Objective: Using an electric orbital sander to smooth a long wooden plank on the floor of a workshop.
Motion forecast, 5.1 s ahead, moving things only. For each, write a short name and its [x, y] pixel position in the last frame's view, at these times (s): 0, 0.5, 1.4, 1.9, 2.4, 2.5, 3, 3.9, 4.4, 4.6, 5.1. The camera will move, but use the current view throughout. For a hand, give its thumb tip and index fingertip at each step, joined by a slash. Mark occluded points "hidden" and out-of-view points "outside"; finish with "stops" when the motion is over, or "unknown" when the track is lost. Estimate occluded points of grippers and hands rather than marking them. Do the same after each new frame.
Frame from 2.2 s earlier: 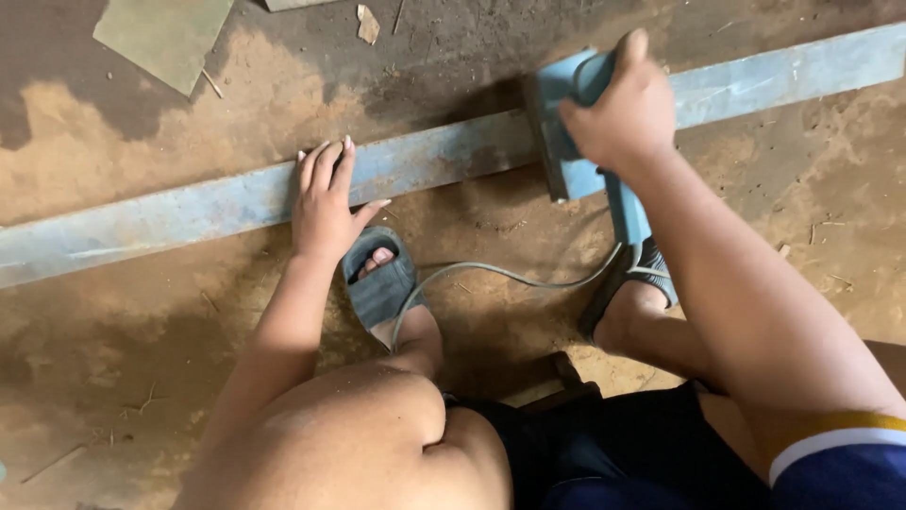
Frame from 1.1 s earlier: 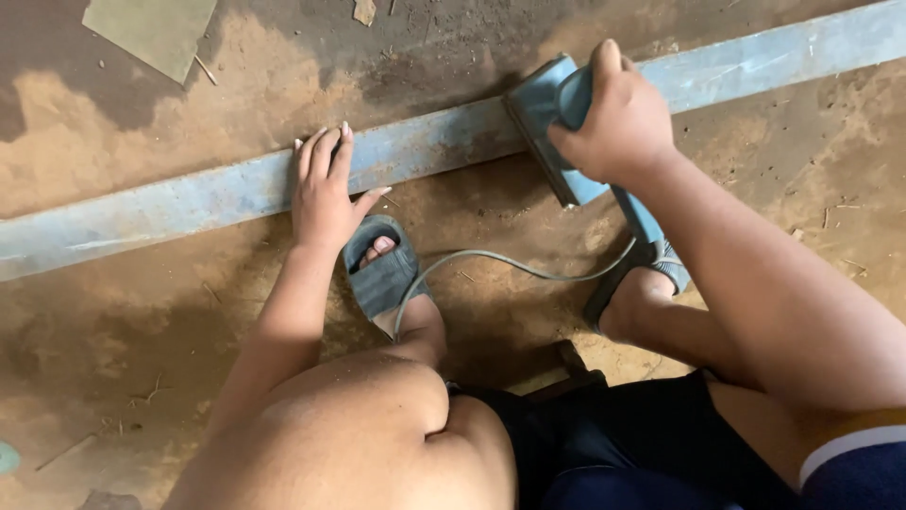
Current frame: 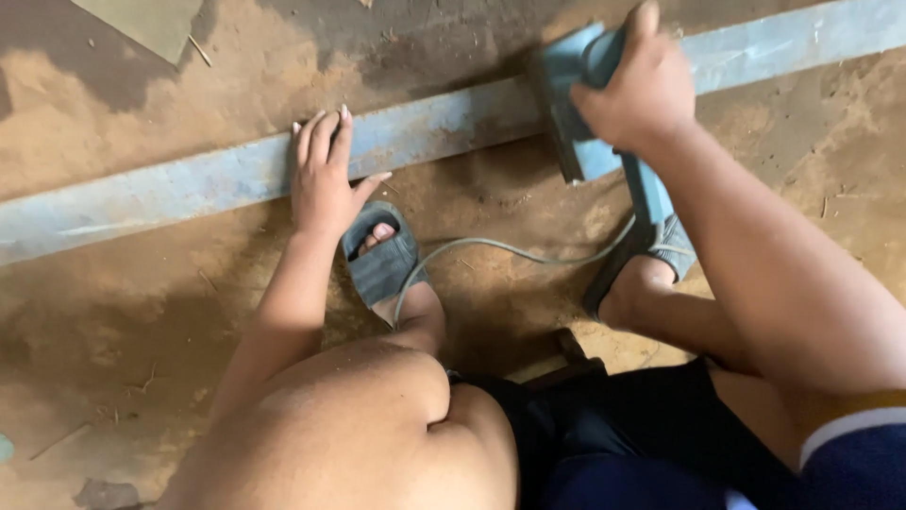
blue corded electric sander: [597, 109] [603, 107] [712, 89] [617, 90] [544, 123] [535, 129] [541, 137] [592, 107] [528, 130] [566, 126] [554, 111]
right hand: [575, 87]/[632, 27] [586, 83]/[639, 41] [723, 27]/[756, 40] [602, 39]/[644, 40] [519, 116]/[559, 65] [511, 134]/[549, 83] [526, 153]/[552, 99] [568, 84]/[608, 38] [503, 137]/[543, 83] [542, 125]/[586, 77] [522, 100]/[569, 44]

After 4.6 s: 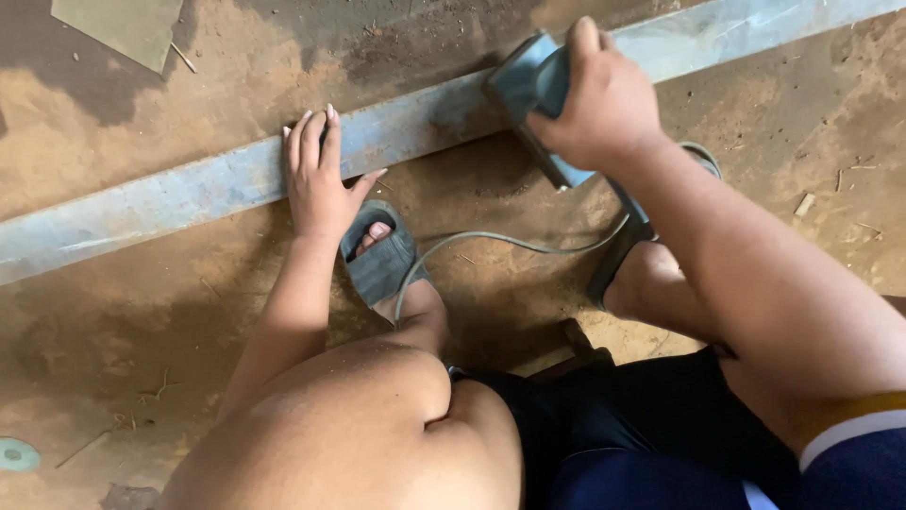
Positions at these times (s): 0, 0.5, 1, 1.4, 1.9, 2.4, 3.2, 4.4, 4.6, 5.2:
blue corded electric sander: [558, 113] [544, 97] [558, 122] [546, 84] [527, 105] [574, 102] [703, 73] [638, 76] [636, 61] [624, 57]
left hand: [384, 170]/[331, 111] [385, 170]/[331, 112] [380, 176]/[333, 117] [379, 176]/[332, 116] [379, 177]/[333, 117] [381, 178]/[332, 118] [257, 198]/[241, 133] [306, 227]/[292, 138] [319, 198]/[246, 139] [320, 203]/[244, 143]
right hand: [533, 113]/[576, 60] [510, 88]/[557, 27] [528, 133]/[574, 78] [509, 68]/[556, 13] [493, 112]/[536, 55] [539, 109]/[584, 51] [649, 113]/[634, 52] [560, 114]/[571, 45] [555, 90]/[575, 30] [548, 92]/[567, 24]

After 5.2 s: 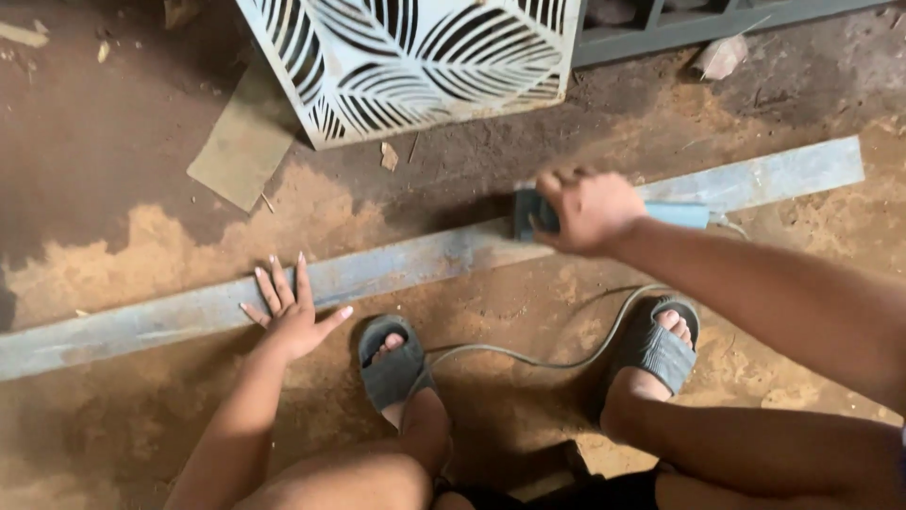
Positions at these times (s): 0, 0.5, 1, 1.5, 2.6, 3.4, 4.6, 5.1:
blue corded electric sander: [592, 214] [580, 211] [581, 210] [561, 222] [566, 212] [559, 223] [612, 207] [571, 214]
right hand: [535, 235]/[549, 188] [519, 235]/[537, 193] [521, 233]/[541, 191] [497, 244]/[521, 201] [502, 233]/[526, 193] [497, 244]/[516, 205] [559, 226]/[567, 193] [517, 240]/[523, 205]

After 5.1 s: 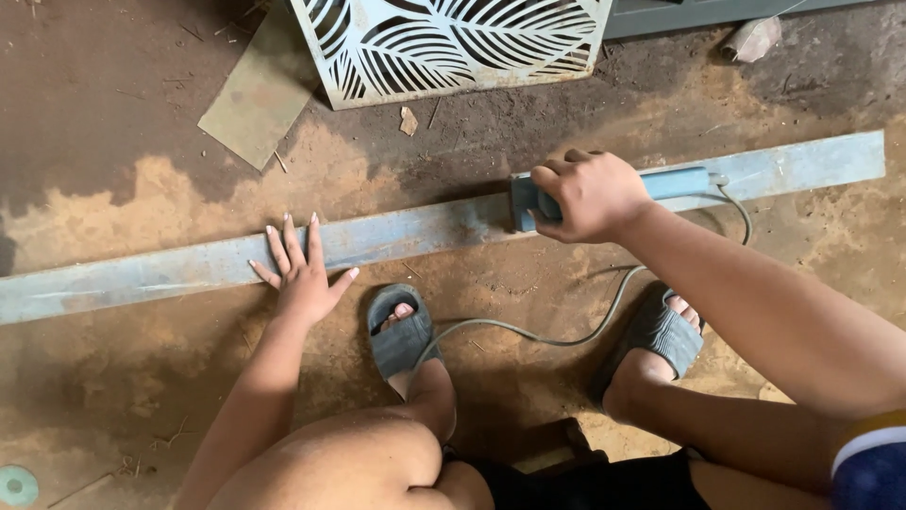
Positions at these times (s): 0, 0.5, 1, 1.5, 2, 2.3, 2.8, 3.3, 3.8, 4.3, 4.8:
blue corded electric sander: [595, 195] [531, 205] [537, 203] [573, 199] [633, 193] [666, 189] [612, 194] [529, 205] [531, 205] [607, 190] [613, 194]
right hand: [537, 219]/[545, 184] [470, 240]/[483, 200] [480, 237]/[496, 198] [512, 228]/[528, 191] [583, 218]/[601, 182] [619, 199]/[638, 173] [561, 217]/[571, 185] [474, 241]/[487, 202] [477, 242]/[491, 201] [556, 207]/[573, 174] [559, 208]/[579, 173]

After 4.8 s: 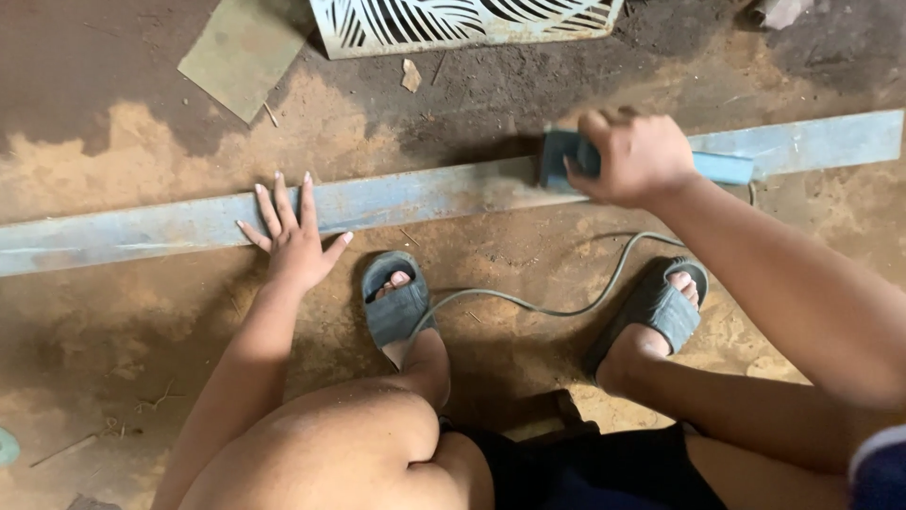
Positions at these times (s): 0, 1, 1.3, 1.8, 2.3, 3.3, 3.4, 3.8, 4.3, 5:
blue corded electric sander: [628, 163] [641, 151] [694, 153] [715, 142] [664, 153] [679, 152] [677, 152] [652, 169] [597, 167] [592, 170]
left hand: [345, 239]/[305, 177] [349, 233]/[304, 176] [350, 232]/[303, 175] [353, 231]/[302, 175] [504, 250]/[516, 190] [520, 250]/[531, 190] [519, 241]/[525, 184] [498, 233]/[501, 173] [477, 223]/[468, 171] [470, 224]/[462, 171]
right hand: [570, 175]/[594, 139] [613, 111]/[647, 100] [691, 94]/[728, 102] [708, 98]/[764, 85] [648, 126]/[688, 102] [665, 123]/[711, 103] [664, 126]/[708, 102] [608, 169]/[633, 134] [562, 168]/[572, 135] [561, 171]/[578, 133]

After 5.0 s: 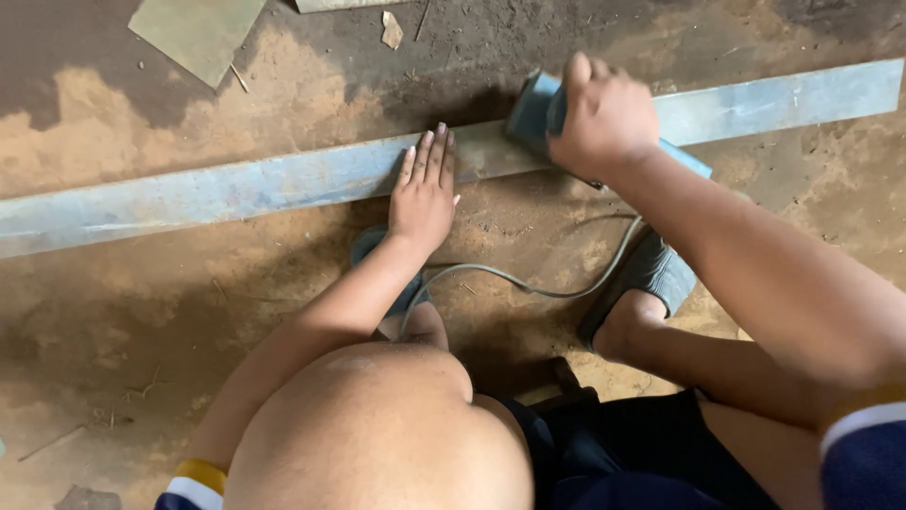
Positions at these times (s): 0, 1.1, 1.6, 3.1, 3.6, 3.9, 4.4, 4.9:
blue corded electric sander: [589, 133] [620, 150] [627, 144] [799, 110] [803, 113] [778, 124] [872, 125] [860, 125]
left hand: [461, 195]/[450, 139] [457, 198]/[449, 142] [457, 198]/[450, 139] [558, 187]/[571, 133] [556, 185]/[568, 135] [560, 186]/[572, 132] [565, 176]/[581, 127] [565, 174]/[583, 126]
right hand: [556, 136]/[574, 93] [585, 169]/[586, 126] [589, 153]/[604, 112] [778, 92]/[845, 54] [777, 123]/[863, 32] [754, 135]/[833, 77] [854, 117]/outside [853, 112]/outside

